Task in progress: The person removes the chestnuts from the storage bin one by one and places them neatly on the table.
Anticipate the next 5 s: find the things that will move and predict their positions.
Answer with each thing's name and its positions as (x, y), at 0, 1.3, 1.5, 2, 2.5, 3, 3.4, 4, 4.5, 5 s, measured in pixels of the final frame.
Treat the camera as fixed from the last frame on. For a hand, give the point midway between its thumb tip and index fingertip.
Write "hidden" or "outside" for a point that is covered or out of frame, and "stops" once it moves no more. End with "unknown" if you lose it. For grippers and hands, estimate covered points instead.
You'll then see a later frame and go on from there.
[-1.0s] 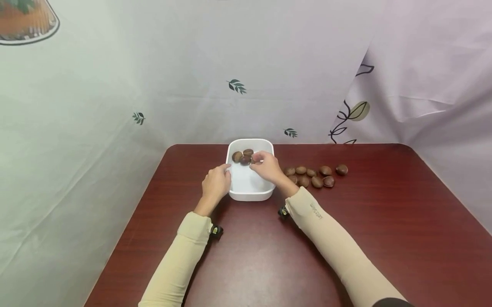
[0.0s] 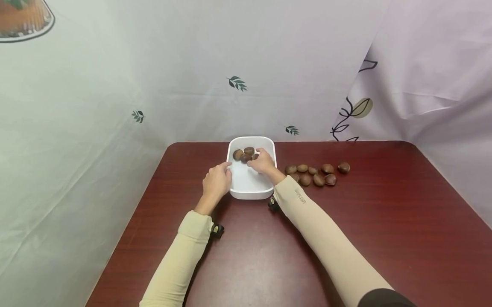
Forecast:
brown chestnut: (254, 157) (249, 164) (249, 164) (248, 159) (253, 164) (271, 168) (283, 170) (293, 184) (294, 189) (293, 191)
right hand: (249, 156) (245, 166) (244, 165) (242, 160) (250, 163) (269, 167) (283, 170) (293, 183) (294, 188) (293, 191)

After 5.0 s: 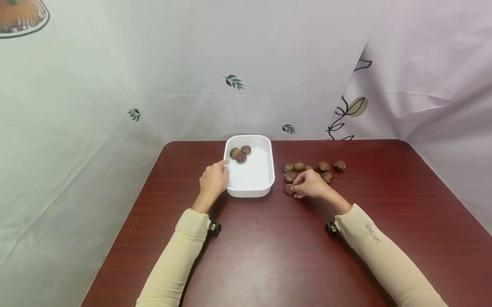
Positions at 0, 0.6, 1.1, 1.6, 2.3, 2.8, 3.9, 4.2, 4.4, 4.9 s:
brown chestnut: (241, 157) (241, 157) (241, 157) (241, 157) (239, 157) (239, 159) (232, 167) stops
right hand: (290, 189) (287, 179) (272, 167) (243, 156) (236, 152) (236, 155) (229, 167) stops

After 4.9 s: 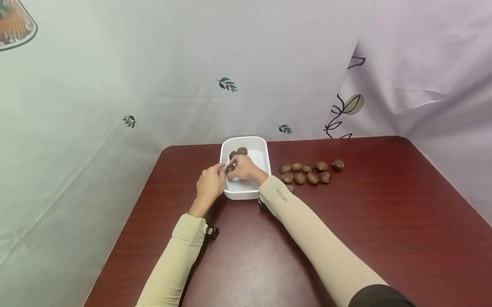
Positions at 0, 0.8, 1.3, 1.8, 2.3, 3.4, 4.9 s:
brown chestnut: (230, 169) (237, 164) (259, 168) (281, 174) (299, 184) (299, 188) (298, 190)
right hand: (224, 172) (231, 166) (253, 172) (278, 178) (299, 189) (300, 195) (229, 153)

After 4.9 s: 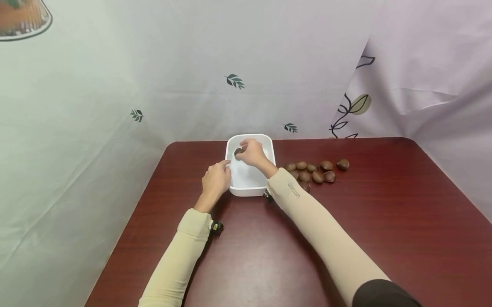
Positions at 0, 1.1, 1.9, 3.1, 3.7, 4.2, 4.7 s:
brown chestnut: (238, 153) (235, 156) (234, 160) (271, 163) (309, 178) (318, 186) (316, 188)
right hand: (235, 150) (231, 155) (228, 162) (267, 165) (306, 179) (315, 188) (313, 190)

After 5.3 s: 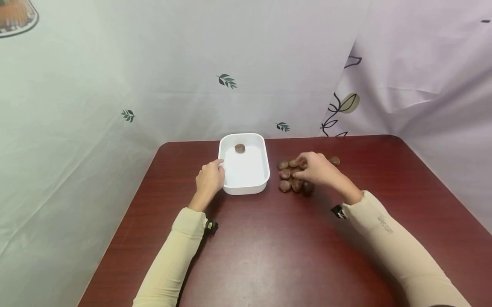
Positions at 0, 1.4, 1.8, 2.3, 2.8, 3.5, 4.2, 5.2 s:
brown chestnut: (240, 148) (233, 149) (228, 152) (227, 154) (228, 161) (230, 157) (282, 161) (324, 183)
right hand: (292, 170) (232, 152) (226, 154) (224, 157) (222, 164) (227, 159) (278, 164) (321, 185)

